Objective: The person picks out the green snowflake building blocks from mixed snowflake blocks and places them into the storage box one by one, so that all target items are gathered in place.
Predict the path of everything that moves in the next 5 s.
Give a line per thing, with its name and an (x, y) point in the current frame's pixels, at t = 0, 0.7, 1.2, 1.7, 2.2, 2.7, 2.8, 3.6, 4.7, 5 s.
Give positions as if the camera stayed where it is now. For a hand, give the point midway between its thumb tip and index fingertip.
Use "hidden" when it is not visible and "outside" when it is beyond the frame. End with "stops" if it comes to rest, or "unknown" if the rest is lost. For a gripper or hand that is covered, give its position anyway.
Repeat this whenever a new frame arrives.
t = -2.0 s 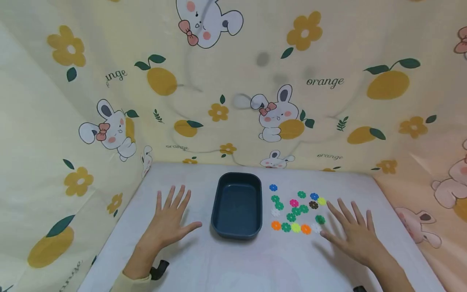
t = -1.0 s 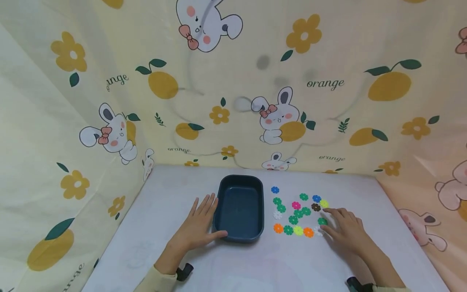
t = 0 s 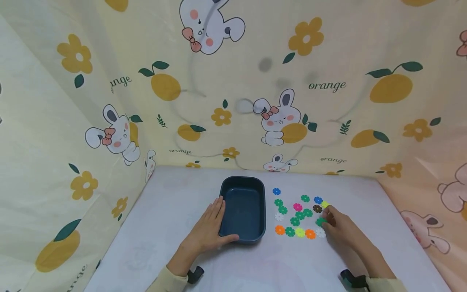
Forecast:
green snowflake block: (320, 221) (289, 204) (260, 199) (240, 207) (231, 212) (229, 219) stops
right hand: (326, 221) (296, 202) (267, 197) (246, 204) (238, 209) (236, 214) (236, 214) (248, 202) (296, 227) (294, 231)

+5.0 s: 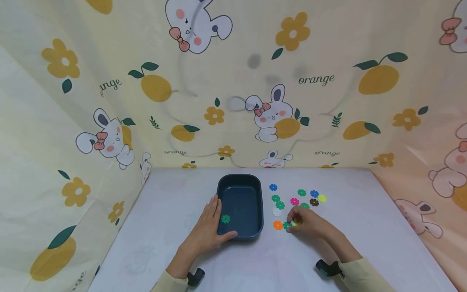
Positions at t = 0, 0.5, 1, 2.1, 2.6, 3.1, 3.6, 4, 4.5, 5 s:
green snowflake block: (287, 226) (287, 225) (278, 212) (234, 201) (227, 208) stops
right hand: (292, 226) (291, 225) (285, 209) (241, 198) (234, 203) (233, 204) (242, 197) (262, 193) (282, 196) (286, 203)

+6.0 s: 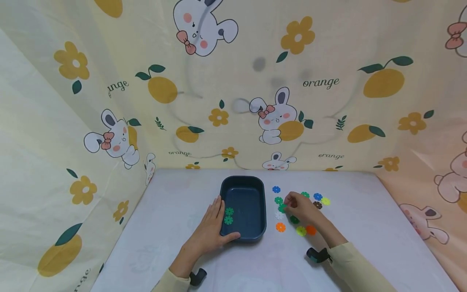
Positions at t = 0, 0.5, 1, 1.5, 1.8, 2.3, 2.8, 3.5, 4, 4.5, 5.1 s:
green snowflake block: (282, 208) (274, 199) (256, 196) (239, 198) (234, 201) stops
right hand: (289, 206) (281, 196) (263, 194) (246, 195) (241, 197) (241, 199) (240, 198) (245, 190) (268, 186) (282, 196) (283, 199)

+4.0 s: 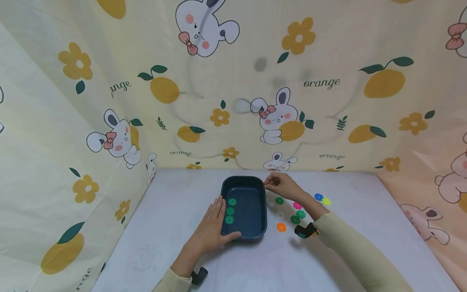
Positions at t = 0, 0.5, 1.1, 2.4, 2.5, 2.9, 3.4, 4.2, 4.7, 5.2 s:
green snowflake block: (279, 200) (279, 200) (279, 199) (251, 186) (248, 187) (241, 192) (237, 194) stops
right hand: (269, 186) (283, 196) (284, 199) (258, 184) (255, 185) (247, 189) (244, 191) (242, 191) (257, 182) (282, 191)

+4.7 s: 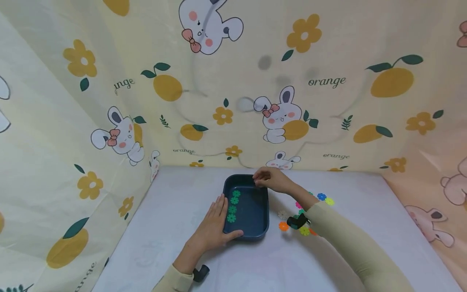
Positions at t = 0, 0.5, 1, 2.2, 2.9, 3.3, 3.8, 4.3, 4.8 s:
green snowflake block: (298, 219) (298, 219) (298, 219) (288, 212) (260, 206) (248, 209) (245, 212) (242, 216) (241, 219)
right hand: (260, 181) (284, 191) (299, 210) (295, 209) (268, 204) (255, 206) (250, 208) (247, 212) (246, 211)

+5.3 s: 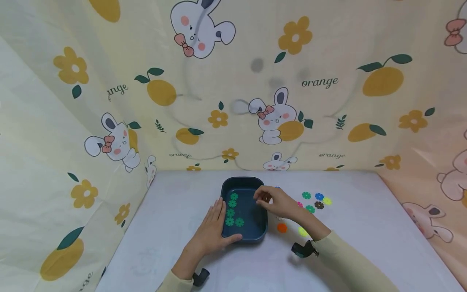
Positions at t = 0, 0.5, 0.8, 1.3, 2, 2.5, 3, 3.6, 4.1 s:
green snowflake block: (302, 214) (302, 214) (302, 214) (302, 214) (301, 214) (289, 209) (266, 202) (246, 208) (240, 211)
right hand: (260, 202) (291, 202) (303, 209) (307, 215) (306, 215) (296, 207) (273, 200) (252, 205) (246, 207)

